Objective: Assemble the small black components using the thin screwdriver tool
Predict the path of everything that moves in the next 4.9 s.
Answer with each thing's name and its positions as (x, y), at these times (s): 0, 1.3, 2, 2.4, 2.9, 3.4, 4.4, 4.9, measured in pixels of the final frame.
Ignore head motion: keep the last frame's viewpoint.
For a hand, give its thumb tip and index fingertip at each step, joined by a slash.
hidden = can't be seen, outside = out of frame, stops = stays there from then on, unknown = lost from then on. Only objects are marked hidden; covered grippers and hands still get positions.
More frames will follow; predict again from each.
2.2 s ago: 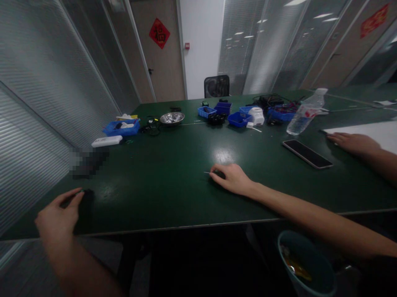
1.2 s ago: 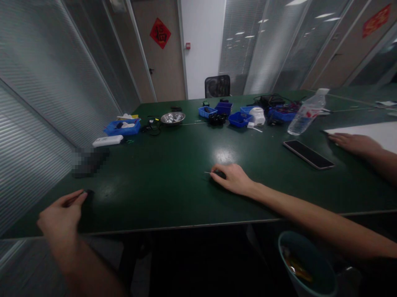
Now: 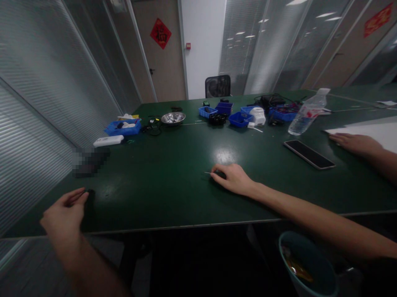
small round black component: (90, 195) (90, 195) (90, 195) (90, 195) (90, 195) (90, 195) (86, 195) (111, 191)
left hand: (86, 193)/(83, 193) (88, 193)/(84, 194) (87, 193)/(85, 196) (87, 194)/(85, 196) (88, 193)/(84, 195) (88, 193)/(84, 193) (91, 190)/(82, 196) (118, 187)/(113, 190)

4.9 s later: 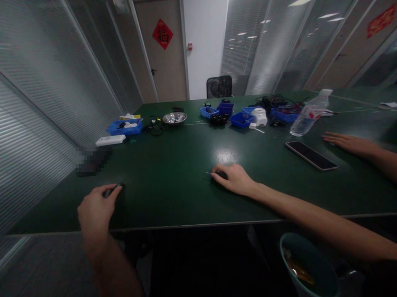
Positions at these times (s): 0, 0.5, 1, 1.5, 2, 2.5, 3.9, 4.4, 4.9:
thin screwdriver with black handle: (219, 174) (219, 184) (218, 186) (218, 187) (217, 189) (215, 189) (217, 180) (217, 178) (219, 166)
small round black component: (114, 190) (197, 191) (197, 191) (197, 191) (196, 191) (196, 191) (197, 194) (198, 194) (201, 192)
left hand: (121, 186)/(115, 188) (202, 194)/(203, 192) (200, 193)/(201, 191) (200, 193)/(202, 190) (200, 193)/(202, 191) (198, 192)/(201, 192) (203, 195)/(202, 192) (204, 195)/(203, 192) (203, 193)/(206, 190)
right hand: (213, 175)/(213, 174) (214, 188)/(212, 186) (215, 191)/(212, 189) (214, 191)/(212, 188) (213, 194)/(211, 191) (212, 195)/(209, 191) (211, 184)/(211, 181) (212, 177)/(209, 172) (217, 165)/(215, 166)

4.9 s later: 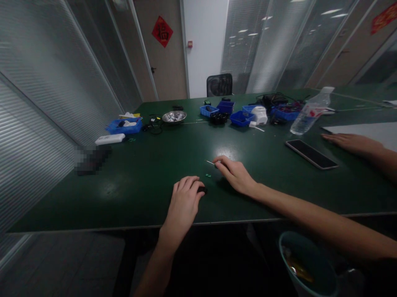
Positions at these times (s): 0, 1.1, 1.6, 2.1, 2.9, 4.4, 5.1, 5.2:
small round black component: (200, 191) (89, 192) stops
left hand: (203, 192)/(206, 188) (93, 186)/(89, 189) (77, 188)/(78, 185) (77, 188)/(77, 193) (78, 187)/(73, 186) unknown
right hand: (217, 164)/(214, 165) (216, 166)/(214, 168) (216, 166)/(214, 169) (216, 167)/(214, 170) (215, 169)/(213, 172) stops

